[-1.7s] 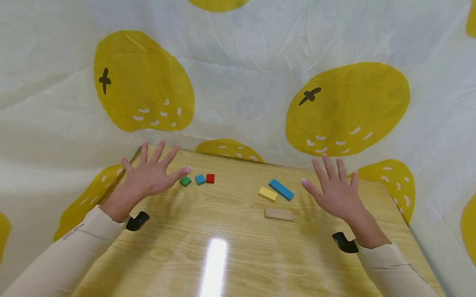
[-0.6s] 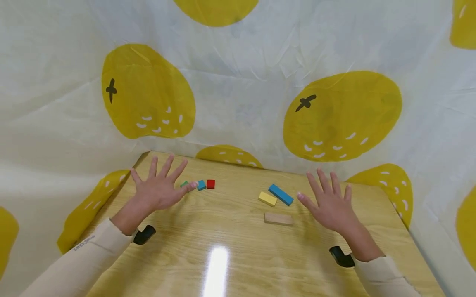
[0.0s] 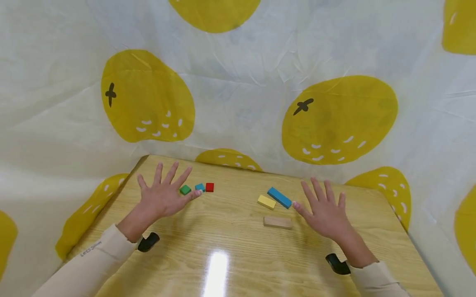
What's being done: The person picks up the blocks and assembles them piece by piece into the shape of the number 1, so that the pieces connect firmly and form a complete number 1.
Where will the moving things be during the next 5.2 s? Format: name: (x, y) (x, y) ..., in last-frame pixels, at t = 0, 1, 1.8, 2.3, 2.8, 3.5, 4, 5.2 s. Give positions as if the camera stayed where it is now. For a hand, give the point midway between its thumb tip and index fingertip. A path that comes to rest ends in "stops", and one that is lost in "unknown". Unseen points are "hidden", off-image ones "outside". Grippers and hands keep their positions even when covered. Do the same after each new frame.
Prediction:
left hand: (199, 180) (218, 191) unknown

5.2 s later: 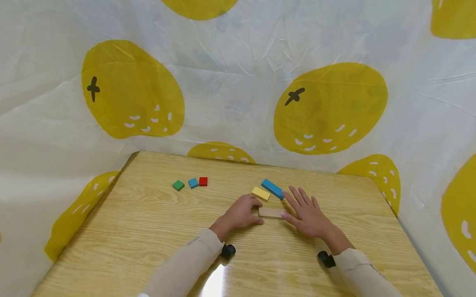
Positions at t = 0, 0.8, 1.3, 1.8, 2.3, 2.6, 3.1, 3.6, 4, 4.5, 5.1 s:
long plain wooden block: (271, 213) (271, 215) (266, 217) (256, 219) (250, 218) (247, 221) (241, 225) (238, 229) (235, 233) (233, 234) (230, 236)
left hand: (268, 215) (268, 218) (262, 220) (253, 221) (246, 221) (242, 223) (237, 227) (233, 230) (231, 235) (230, 235) (225, 237)

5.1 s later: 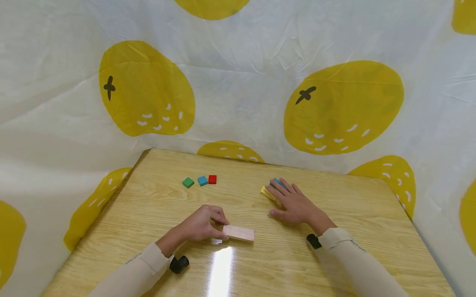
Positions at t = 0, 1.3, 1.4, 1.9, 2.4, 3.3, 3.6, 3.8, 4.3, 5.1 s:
long plain wooden block: (239, 233) (230, 236) (229, 237) stops
left hand: (234, 234) (226, 238) (226, 239) (223, 241) stops

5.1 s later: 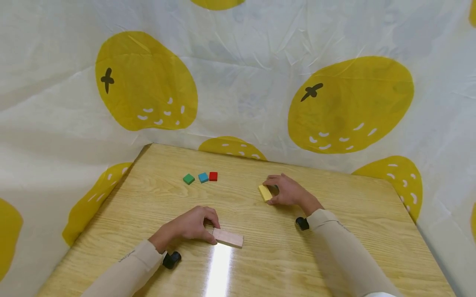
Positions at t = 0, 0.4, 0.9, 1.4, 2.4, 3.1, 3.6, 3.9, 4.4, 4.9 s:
yellow rectangular block: (265, 193) (264, 194) (263, 194) (261, 196) (255, 201) (250, 206) (247, 208) (246, 209) (243, 211) (241, 213)
right hand: (270, 195) (270, 195) (268, 195) (265, 198) (260, 204) (254, 209) (251, 210) (250, 212) (248, 214) (245, 216)

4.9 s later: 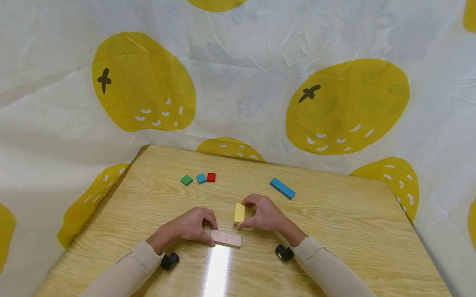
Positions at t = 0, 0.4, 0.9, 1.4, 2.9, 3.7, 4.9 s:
yellow rectangular block: (239, 214) (237, 215) (235, 217) (233, 217) stops

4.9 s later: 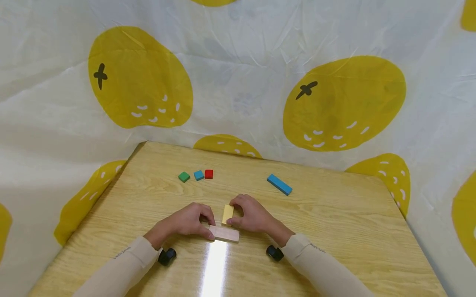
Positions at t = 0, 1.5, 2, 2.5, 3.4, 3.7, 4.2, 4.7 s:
long blue block: (280, 184) (280, 184) (280, 184) (280, 184) (282, 191) stops
right hand: (232, 215) (233, 216) (256, 195) (281, 180) (285, 189) stops

